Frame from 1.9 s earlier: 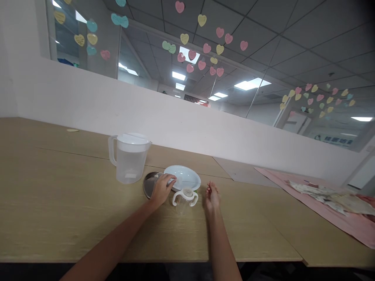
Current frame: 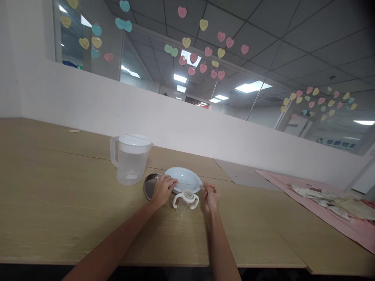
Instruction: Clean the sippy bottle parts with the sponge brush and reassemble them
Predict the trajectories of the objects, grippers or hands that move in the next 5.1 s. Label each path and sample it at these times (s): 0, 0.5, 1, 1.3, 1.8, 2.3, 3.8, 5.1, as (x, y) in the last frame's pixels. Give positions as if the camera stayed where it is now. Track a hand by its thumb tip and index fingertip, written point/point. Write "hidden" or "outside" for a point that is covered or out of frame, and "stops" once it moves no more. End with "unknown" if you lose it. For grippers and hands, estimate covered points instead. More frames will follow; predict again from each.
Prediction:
clear nipple with weighted straw: (176, 185) (178, 185) (181, 184) (181, 183) (185, 180) (186, 181) (187, 183) (182, 176)
left hand: (176, 183)/(178, 183) (178, 184)/(181, 183) (181, 185)/(184, 184) (181, 183)/(183, 182) (182, 179)/(186, 179) (183, 181)/(188, 182) (184, 182)/(189, 183) (176, 178)/(181, 176)
right hand: (206, 182)/(208, 187) (205, 181)/(208, 186) (203, 181)/(205, 186) (201, 181)/(205, 186) (201, 181)/(205, 186) (197, 183)/(201, 187) (192, 186)/(193, 184) (203, 183)/(210, 186)

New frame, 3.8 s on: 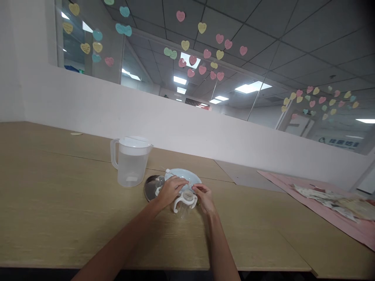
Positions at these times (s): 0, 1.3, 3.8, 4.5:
clear nipple with weighted straw: (188, 184) (183, 178) (176, 172) (182, 174)
thin wire straw brush: (195, 187) (201, 186) (210, 194) hidden
left hand: (184, 184)/(190, 184) (176, 180)/(182, 178) (177, 173)/(179, 176) (183, 177)/(184, 179)
right hand: (192, 188)/(194, 186) (204, 184)/(211, 188) (216, 192)/(218, 193) unknown

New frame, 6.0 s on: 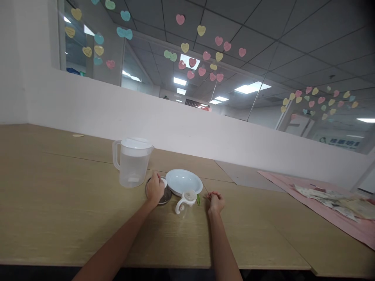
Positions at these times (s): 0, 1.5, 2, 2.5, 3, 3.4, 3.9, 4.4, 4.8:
clear nipple with weighted straw: hidden (184, 181) (191, 189) (189, 190) stops
white screw collar ring: (163, 183) (183, 181) (189, 189) (187, 189) (188, 190) (187, 188) (186, 188) (190, 188) (191, 188)
left hand: (160, 181)/(161, 179) (182, 182)/(182, 176) (186, 189)/(186, 184) (184, 188)/(184, 184) (185, 188)/(184, 184) (184, 186)/(183, 183) (184, 184)/(182, 182) (185, 186)/(185, 183) (186, 189)/(189, 184)
right hand: (211, 193)/(213, 193) (189, 197)/(196, 185) (185, 195)/(196, 182) (185, 195)/(193, 182) (184, 195)/(192, 183) (181, 192)/(192, 184) (182, 191)/(191, 185) (185, 191)/(195, 181) (190, 191)/(195, 181)

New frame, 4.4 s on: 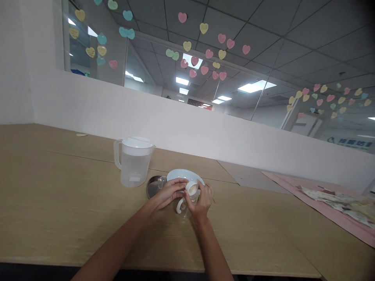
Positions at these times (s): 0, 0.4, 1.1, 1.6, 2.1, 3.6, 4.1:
clear nipple with weighted straw: (192, 189) (190, 189) (193, 190) (193, 188) (191, 189) (206, 183) (198, 186)
white screw collar ring: (192, 188) (193, 188) (197, 190) (195, 188) (191, 189) (210, 186) (199, 189)
left hand: (187, 186)/(187, 183) (188, 189)/(191, 184) (192, 193)/(194, 189) (190, 189)/(193, 186) (187, 189)/(191, 185) (194, 198)/(196, 184) (191, 203)/(189, 181)
right hand: (186, 191)/(197, 181) (191, 192)/(197, 181) (201, 197)/(196, 183) (194, 193)/(198, 182) (185, 191)/(194, 184) (211, 188)/(213, 182) (198, 192)/(200, 185)

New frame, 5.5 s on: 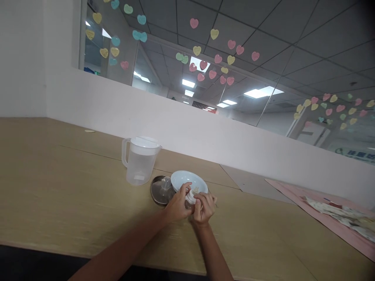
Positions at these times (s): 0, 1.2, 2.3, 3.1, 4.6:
clear dome bottle cap: (166, 186) (166, 186) (166, 186) (164, 184) (194, 187)
left hand: (194, 207)/(193, 185) (193, 207)/(193, 182) (193, 206)/(195, 184) (165, 183)/(165, 178) (191, 195)/(194, 181)
right hand: (198, 201)/(194, 199) (205, 195)/(200, 202) (202, 192)/(200, 192) (202, 191)/(198, 192) (201, 194)/(201, 188)

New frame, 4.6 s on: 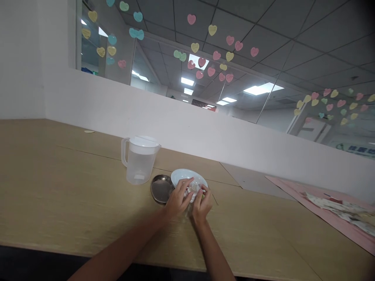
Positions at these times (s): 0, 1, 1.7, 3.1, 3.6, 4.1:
left hand: (191, 193)/(194, 180) (192, 199)/(195, 184) (194, 202)/(195, 183) (194, 202)/(196, 184) (194, 202)/(196, 185) (195, 204)/(194, 190)

